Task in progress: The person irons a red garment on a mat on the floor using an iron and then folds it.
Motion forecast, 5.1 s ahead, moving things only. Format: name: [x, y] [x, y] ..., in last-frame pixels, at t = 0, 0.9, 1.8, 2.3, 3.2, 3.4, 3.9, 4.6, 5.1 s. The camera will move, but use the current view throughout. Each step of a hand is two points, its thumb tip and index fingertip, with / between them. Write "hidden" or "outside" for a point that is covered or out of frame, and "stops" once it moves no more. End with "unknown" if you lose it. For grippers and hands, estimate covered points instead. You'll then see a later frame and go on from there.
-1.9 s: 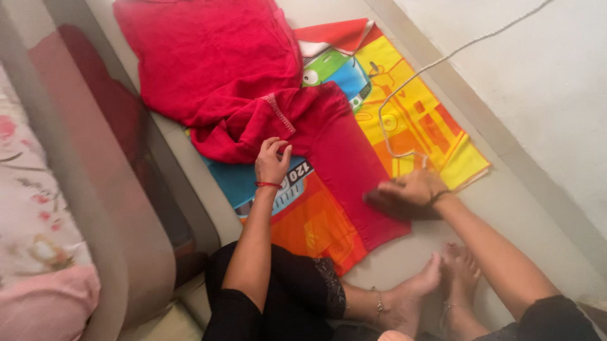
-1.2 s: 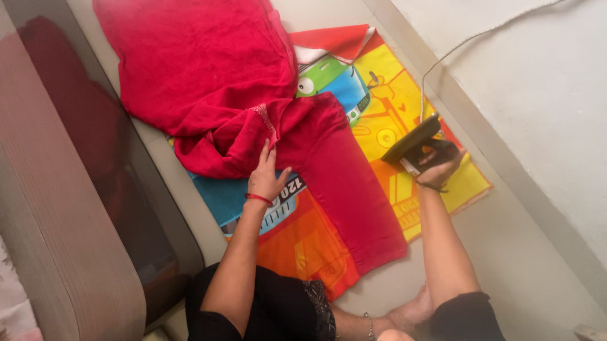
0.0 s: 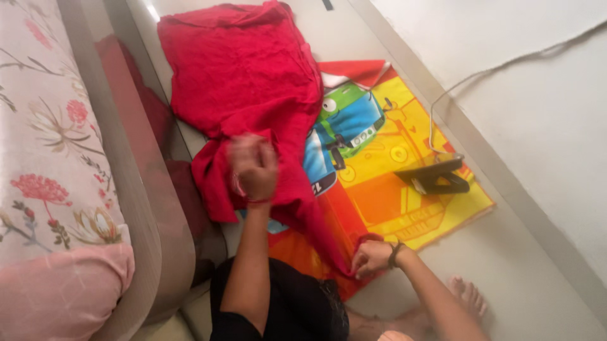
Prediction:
black corded iron: [434, 177] [434, 177] [434, 177] [427, 180] [356, 223] [351, 216] [346, 163] [350, 219] [333, 164]
red embroidered tunic: [254, 118] [261, 114] [280, 132] [283, 138] [282, 131] [276, 133] [284, 134] [278, 126] [278, 126]
left hand: [263, 146]/[262, 141] [357, 215]/[374, 189] [342, 244]/[347, 237] [330, 236]/[331, 220] [313, 208]/[310, 198] [315, 210]/[315, 202] [313, 216]/[313, 206] [318, 184]/[323, 177] [311, 191]/[314, 179]
right hand: [360, 271]/[356, 270] [350, 68]/[362, 61] [434, 219]/[442, 213] [424, 192]/[436, 183] [345, 209]/[359, 207] [344, 203]/[353, 207] [339, 141]/[345, 148] [345, 204]/[351, 214] [328, 148]/[335, 157]

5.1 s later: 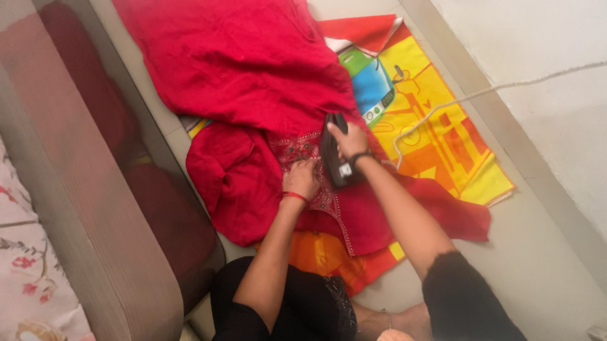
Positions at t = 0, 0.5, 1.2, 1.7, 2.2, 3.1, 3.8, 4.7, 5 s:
black corded iron: [336, 152] [340, 168] [345, 160] [346, 148] [376, 206] [351, 156] [354, 182] [342, 146] [330, 137]
red embroidered tunic: [270, 114] [270, 114] [270, 114] [270, 114] [270, 114] [270, 114] [270, 114] [270, 114] [255, 99]
left hand: [312, 174]/[315, 160] [291, 149]/[284, 132] [299, 151]/[305, 142] [314, 159]/[319, 153] [324, 165]/[326, 160] [320, 164]/[321, 158] [357, 69]/[354, 58] [352, 18]/[355, 5] [315, 67]/[309, 58]
right hand: [330, 126]/[338, 135] [331, 144]/[338, 151] [336, 137]/[343, 146] [336, 123]/[342, 131] [370, 183]/[375, 190] [343, 132]/[350, 142] [349, 161]/[348, 167] [330, 125]/[331, 131] [316, 115]/[321, 123]

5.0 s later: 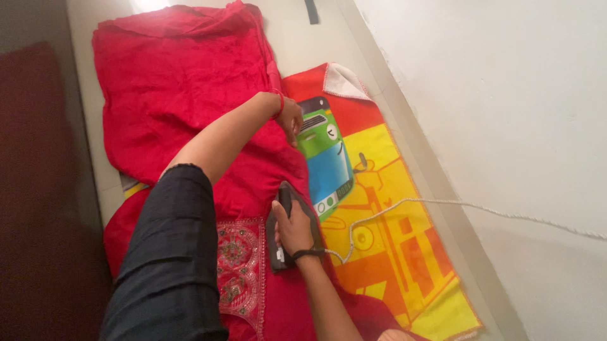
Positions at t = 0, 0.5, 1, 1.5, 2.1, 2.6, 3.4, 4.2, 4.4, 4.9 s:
black corded iron: [288, 227] [310, 265] [287, 176] [287, 190] [290, 247] [284, 167] [296, 315] [300, 250] [301, 302] [296, 283]
red embroidered tunic: [209, 175] [232, 174] [225, 178] stops
left hand: [294, 144]/[292, 134] [313, 102]/[310, 103] [235, 178]/[229, 159] [233, 246]/[226, 216] [237, 263]/[222, 214] [236, 266]/[222, 217] [239, 260]/[226, 214] [243, 261]/[228, 215] [244, 255]/[230, 213] [244, 272]/[242, 239]
right hand: [275, 203]/[281, 210] [302, 243]/[304, 252] [280, 146]/[286, 158] [281, 160]/[287, 170] [291, 221]/[294, 231] [283, 135]/[287, 147] [296, 290]/[300, 299] [302, 219]/[307, 232] [301, 271]/[306, 281] [298, 249]/[302, 261]

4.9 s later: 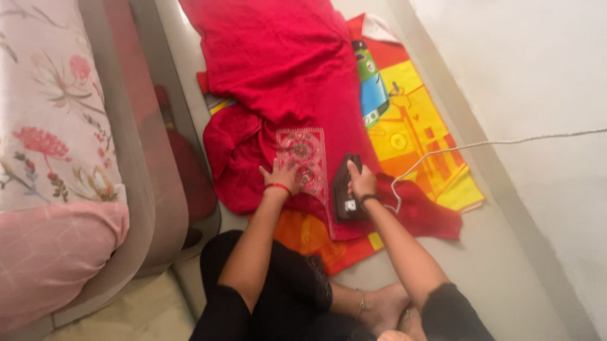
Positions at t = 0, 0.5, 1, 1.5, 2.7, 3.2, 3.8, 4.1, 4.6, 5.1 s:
black corded iron: [347, 189] [339, 132] [335, 83] [334, 158] [305, 135] [328, 194] [355, 218] [394, 173] [447, 175] [476, 124]
red embroidered tunic: [289, 106] [289, 106] [289, 106] [289, 106] [289, 103] [283, 112] [289, 120] [290, 129] [314, 120] [332, 109]
left hand: [303, 186]/[298, 163] [313, 170]/[313, 148] [317, 173]/[313, 145] [300, 157]/[295, 144] [276, 176]/[265, 164] [280, 196]/[273, 183] [268, 187]/[269, 189] [339, 230]/[337, 229] [400, 220]/[402, 216] [508, 184]/[504, 175]
right hand: [349, 163]/[351, 174] [337, 106]/[340, 118] [333, 53]/[336, 66] [328, 131]/[332, 142] [293, 108]/[301, 121] [320, 170]/[324, 180] [343, 192]/[348, 201] [389, 150]/[392, 156] [463, 146]/[458, 157] [503, 90]/[493, 102]

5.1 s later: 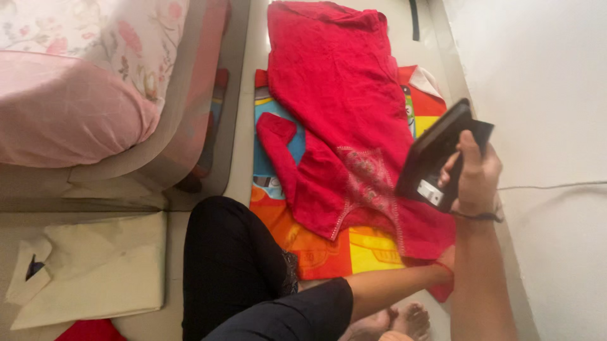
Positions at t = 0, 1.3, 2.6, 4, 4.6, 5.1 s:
black corded iron: [442, 158] [333, 184] [336, 183] [299, 139] [378, 135] [316, 131]
red embroidered tunic: [343, 128] [330, 127] [331, 127] [325, 130] stops
left hand: [479, 257]/[478, 248] [294, 166]/[284, 167] [286, 139]/[272, 130] [269, 138]/[264, 141] [273, 137]/[267, 138] [268, 140]/[264, 140]
right hand: [467, 134]/[461, 145] [331, 163]/[335, 172] [340, 160]/[344, 169] [293, 118]/[299, 124] [381, 112]/[395, 116] [309, 109]/[318, 118]

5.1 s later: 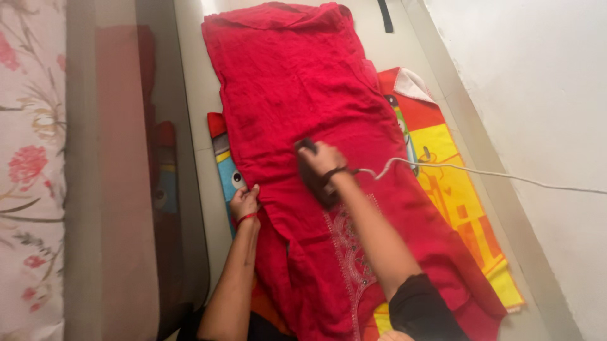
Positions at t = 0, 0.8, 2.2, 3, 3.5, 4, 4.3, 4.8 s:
black corded iron: [316, 172] [384, 146] [285, 189] [314, 238] [265, 181] [285, 192] [327, 249] [328, 259]
red embroidered tunic: [322, 166] [326, 166] [341, 170] [341, 172] [335, 171] [335, 171] [329, 171] [327, 176]
left hand: [256, 186]/[252, 186] [273, 225]/[258, 209] [245, 173]/[236, 165] [257, 173]/[253, 168] [225, 170]/[218, 165] [229, 170]/[227, 166] [258, 173]/[246, 171] [264, 190]/[244, 172]
right hand: [302, 149]/[313, 152] [384, 119]/[395, 126] [267, 170]/[282, 167] [299, 220]/[309, 217] [246, 163]/[260, 161] [266, 173]/[281, 170] [314, 229]/[322, 222] [321, 240]/[331, 237]

